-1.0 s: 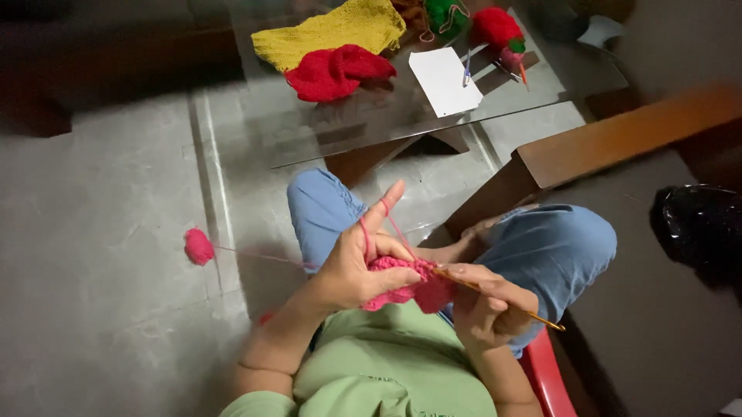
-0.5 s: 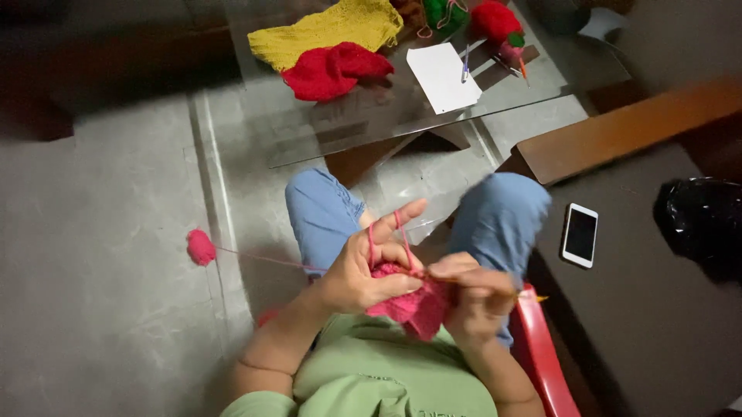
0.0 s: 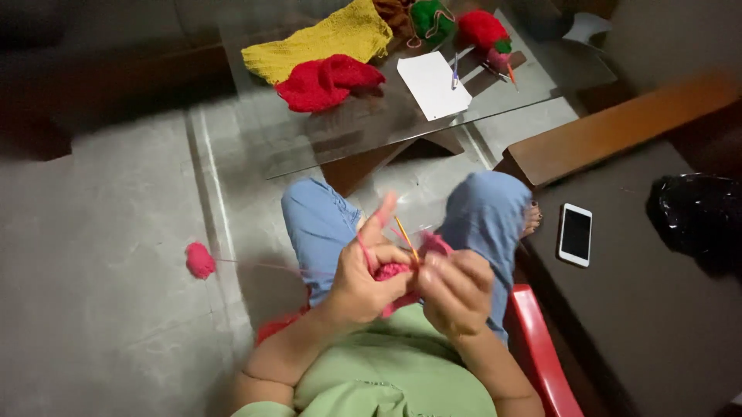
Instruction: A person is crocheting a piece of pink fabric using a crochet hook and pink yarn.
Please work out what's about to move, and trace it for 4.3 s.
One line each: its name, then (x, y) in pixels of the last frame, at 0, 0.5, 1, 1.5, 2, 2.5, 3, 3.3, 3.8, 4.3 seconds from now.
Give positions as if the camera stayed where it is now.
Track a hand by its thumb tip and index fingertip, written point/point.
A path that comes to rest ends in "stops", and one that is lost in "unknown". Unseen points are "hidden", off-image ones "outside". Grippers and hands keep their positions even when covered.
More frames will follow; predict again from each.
golden crochet hook: (422, 268) (475, 293) (470, 302) (475, 315) (482, 289) (478, 297) (476, 288) (481, 282) (477, 263) (479, 280)
pink crocheted fabric: (408, 276) (394, 291) (403, 279) (399, 301) (409, 296) (384, 311) (372, 308) (373, 314) (403, 296) (386, 321)
left hand: (420, 286)/(403, 202) (395, 277)/(412, 214) (410, 274)/(402, 208) (403, 281)/(404, 205) (413, 275)/(388, 199) (384, 278)/(411, 215) (387, 275)/(419, 240) (392, 282)/(423, 247) (413, 286)/(414, 217) (399, 294)/(429, 248)
right hand: (415, 277)/(415, 273) (477, 302)/(472, 289) (476, 318)/(464, 297) (475, 331)/(462, 308) (484, 296)/(480, 285) (488, 307)/(481, 297) (489, 295)/(476, 283) (489, 282)/(482, 284) (497, 261)/(482, 257) (494, 279)/(483, 277)

